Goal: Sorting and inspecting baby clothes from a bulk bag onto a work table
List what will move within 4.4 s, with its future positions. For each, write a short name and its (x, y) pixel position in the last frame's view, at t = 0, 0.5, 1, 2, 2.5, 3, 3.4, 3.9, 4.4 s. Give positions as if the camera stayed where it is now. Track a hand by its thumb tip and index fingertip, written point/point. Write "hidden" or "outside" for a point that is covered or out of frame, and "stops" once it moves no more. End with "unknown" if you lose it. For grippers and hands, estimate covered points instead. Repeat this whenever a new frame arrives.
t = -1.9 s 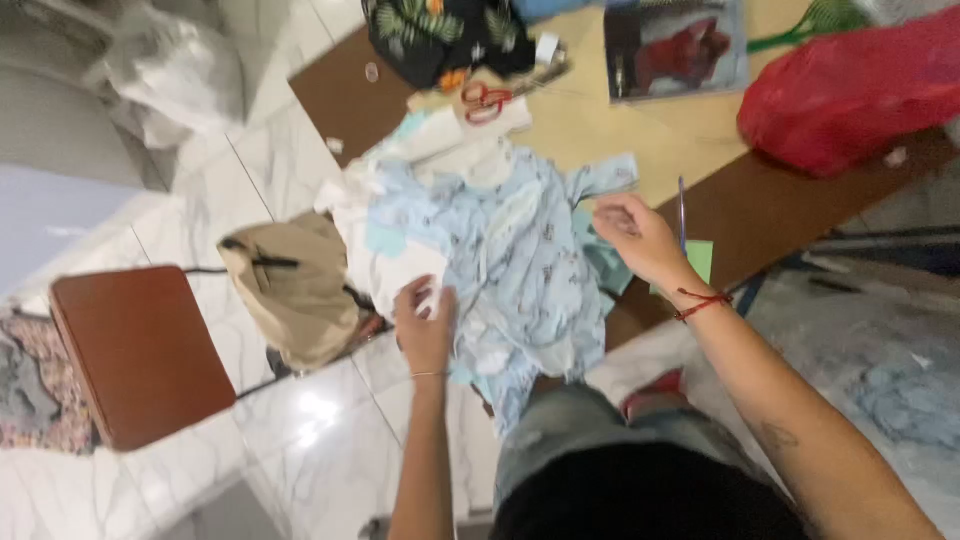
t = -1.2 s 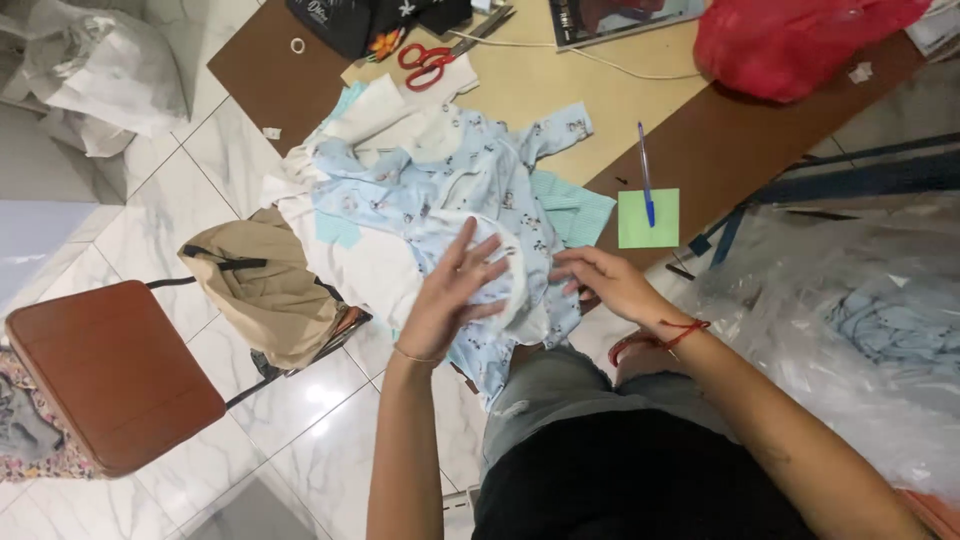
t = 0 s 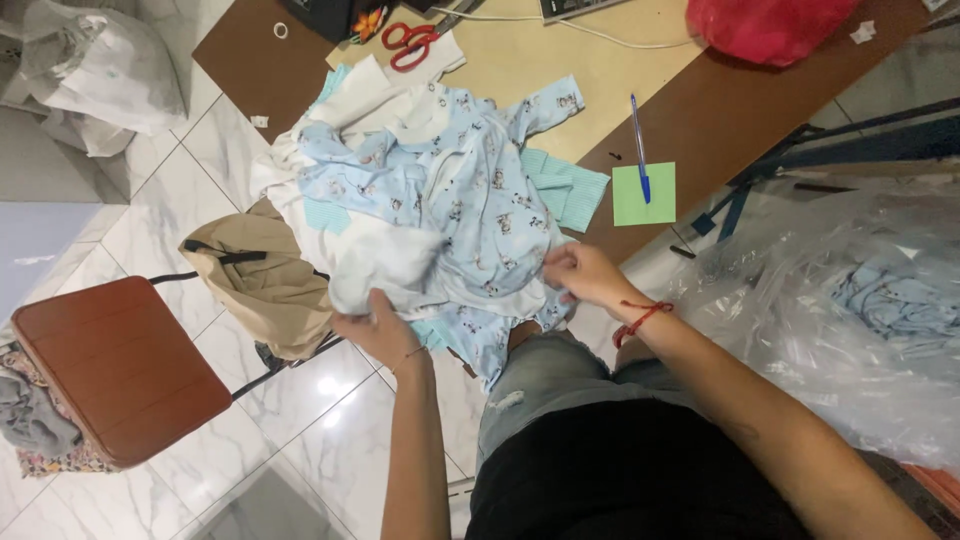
light blue printed baby onesie: (473, 218) (472, 198) (476, 210) (453, 202) (453, 202) (453, 202) (453, 202) hidden hidden
light blue printed baby onesie: hidden hidden hidden (861, 294) outside outside (700, 314) (478, 231) (467, 210)
left hand: (383, 286)/(337, 299) (502, 261)/(496, 260) (495, 325)/(486, 309) (895, 423)/(918, 404) outside outside (664, 333)/(676, 328) (335, 258)/(349, 238) (379, 288)/(361, 279)
right hand: (544, 273)/(550, 264) (543, 230)/(551, 237) (565, 276)/(572, 276) (900, 327)/(898, 306) outside outside (818, 392)/(816, 335) (491, 144)/(494, 105) (503, 265)/(500, 256)

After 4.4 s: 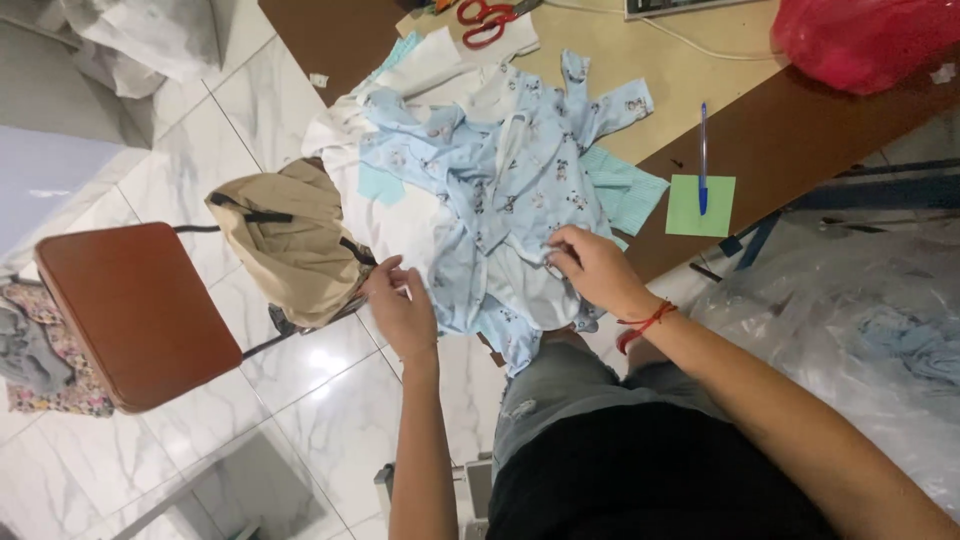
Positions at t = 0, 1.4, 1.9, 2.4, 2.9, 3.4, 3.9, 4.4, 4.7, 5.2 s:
light blue printed baby onesie: hidden (848, 344) outside (937, 384) (830, 270) (491, 205) (489, 211) (450, 173) stops
left hand: (423, 267)/(407, 257) (922, 438)/outside outside outside (783, 341)/(798, 307) (431, 193)/(389, 160) (595, 319)/(583, 315) (779, 374)/(768, 353) (819, 419)/(820, 392) (912, 435)/(924, 414)
right hand: (549, 260)/(547, 251) (917, 375)/(929, 359) outside outside outside (577, 122)/(604, 102) (757, 303)/(752, 295) (949, 382)/(932, 372) outside outside

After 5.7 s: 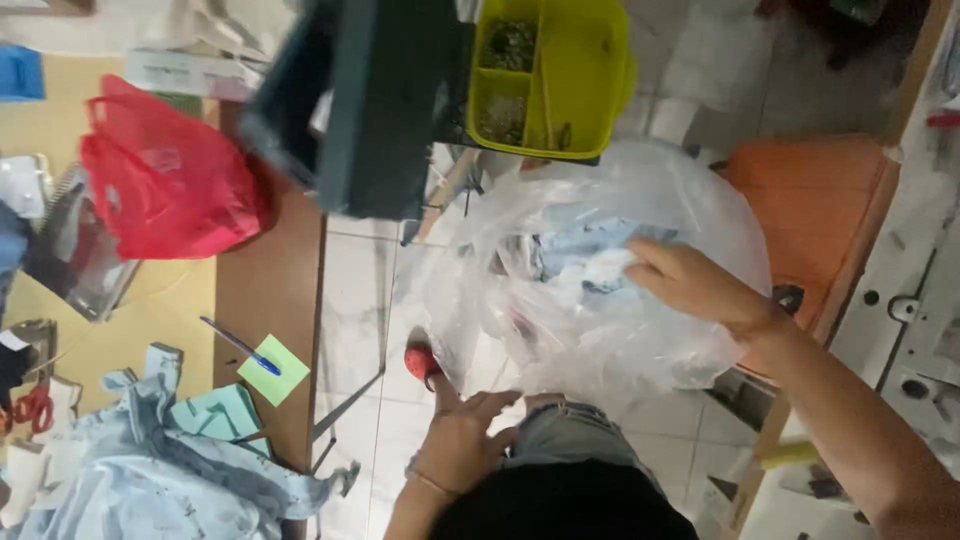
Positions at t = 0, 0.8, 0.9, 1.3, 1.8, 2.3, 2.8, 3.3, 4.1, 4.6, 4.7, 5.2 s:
light blue printed baby onesie: (600, 262) (377, 416) (190, 435) outside (200, 522) (149, 534) (154, 502) stops
light blue printed baby onesie: hidden hidden hidden hidden hidden hidden (575, 259) (587, 263) (592, 275) (442, 433) (367, 453) outside
left hand: (516, 431)/(516, 391) outside outside outside outside outside outside (387, 502)/(405, 470) (433, 484)/(454, 466) (407, 499)/(413, 484) (343, 511)/(349, 510) outside
right hand: (628, 271)/(655, 277) (408, 390)/(421, 367) (104, 467)/(151, 426) outside outside/(221, 506) outside (527, 310)/(528, 311) (653, 272)/(650, 272) (649, 265)/(645, 272) (538, 383)/(501, 374) (480, 421)/(450, 403) outside

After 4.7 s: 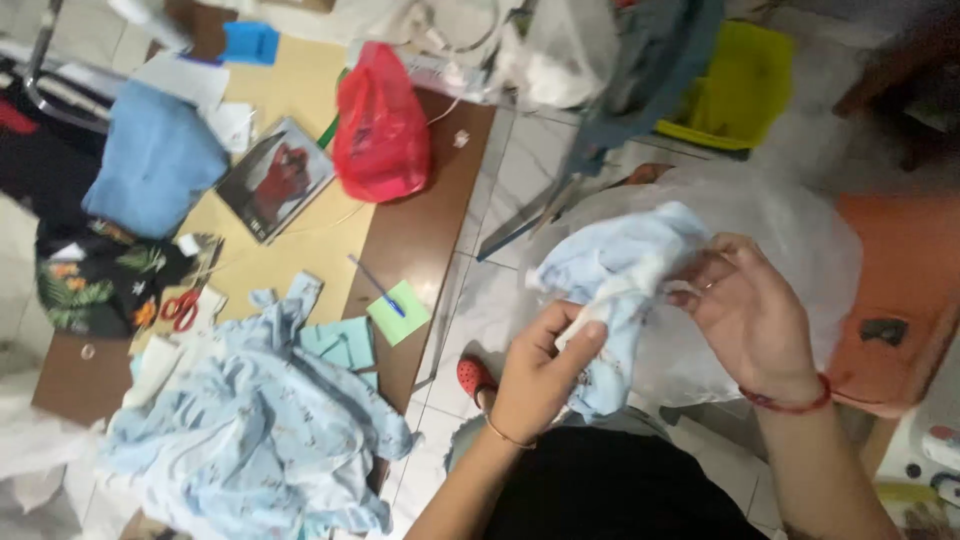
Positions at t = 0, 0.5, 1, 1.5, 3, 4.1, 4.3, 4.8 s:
light blue printed baby onesie: (615, 293) (455, 409) (333, 526) (176, 467) (246, 420) stops
white cloud-print baby onesie: hidden hidden hidden hidden (672, 274) (677, 293) (687, 289) (598, 405)
left hand: (597, 328)/(592, 337) (433, 432)/(408, 366) outside outside (482, 428)/(480, 407) (560, 417)/(557, 409) (575, 428)/(576, 403) (585, 475)/(580, 448)
right hand: (740, 256)/(702, 252) (478, 434)/(443, 415) (359, 448)/(338, 496) (46, 409)/outside (688, 327)/(696, 307) (726, 290)/(731, 277) (709, 300)/(700, 277) (591, 430)/(544, 355)

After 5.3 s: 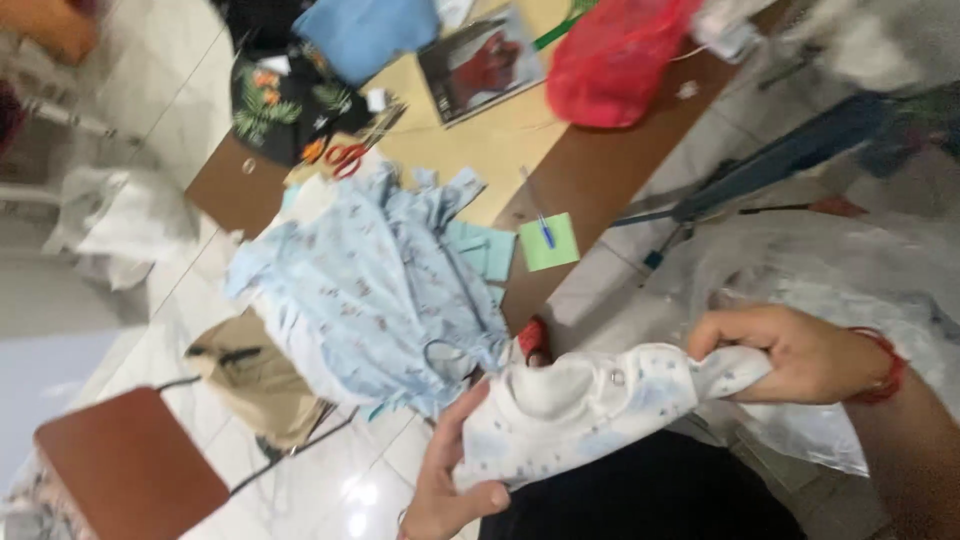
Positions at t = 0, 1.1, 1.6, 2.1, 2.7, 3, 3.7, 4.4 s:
white cloud-print baby onesie: (600, 408) (368, 267) (368, 267) (368, 267) (368, 267) (368, 267) hidden hidden
white cloud-print baby onesie: hidden hidden (800, 352) (852, 330) (738, 339) (592, 322) (366, 260) (378, 266)
left hand: (504, 490)/(482, 394) (576, 366)/(572, 327) (687, 392)/(690, 368) (779, 393)/(800, 368) (759, 350)/(749, 342) (599, 375)/(591, 346) (354, 350)/(327, 318) (362, 374)/(366, 389)
right hand: (710, 397)/(696, 369) (784, 347)/(770, 349) (916, 363)/(893, 365) (915, 339)/(938, 353) (846, 269)/(835, 247) (638, 282)/(631, 288) (407, 310)/(387, 296) (436, 324)/(420, 307)

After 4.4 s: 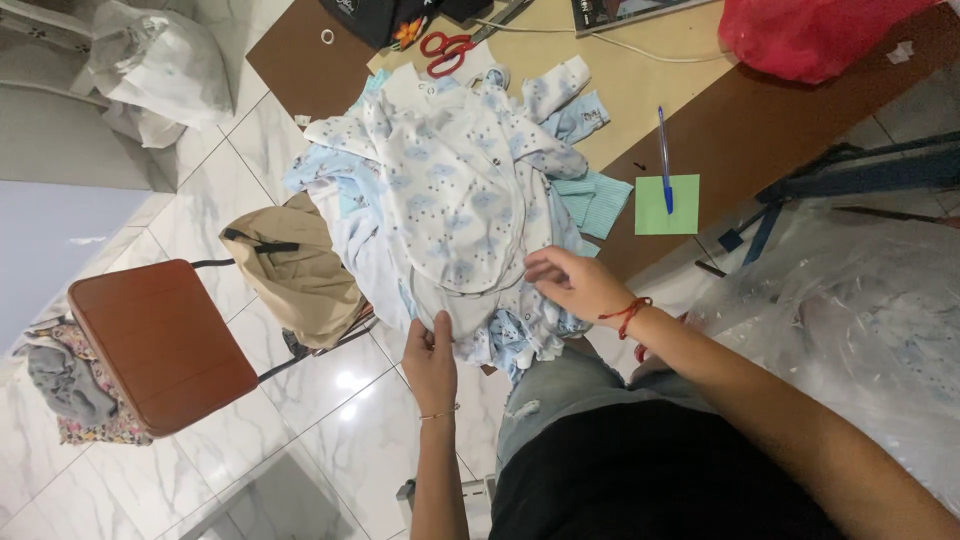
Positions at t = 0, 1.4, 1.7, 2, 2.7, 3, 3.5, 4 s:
white cloud-print baby onesie: (458, 195) (450, 174) (450, 174) (450, 174) (450, 174) (450, 174) hidden hidden
white cloud-print baby onesie: hidden (921, 358) (955, 372) outside outside (625, 349) (462, 208) (471, 176)
left hand: (439, 318)/(440, 334) (899, 424)/(873, 421) (945, 448)/(932, 436) outside (791, 371)/(804, 347) (502, 376)/(499, 347) (469, 289)/(461, 286) (721, 352)/(720, 340)
right hand: (539, 286)/(522, 262) outside/(953, 398) outside outside outside (850, 307)/(848, 286) (678, 237)/(672, 217) (886, 394)/(868, 384)

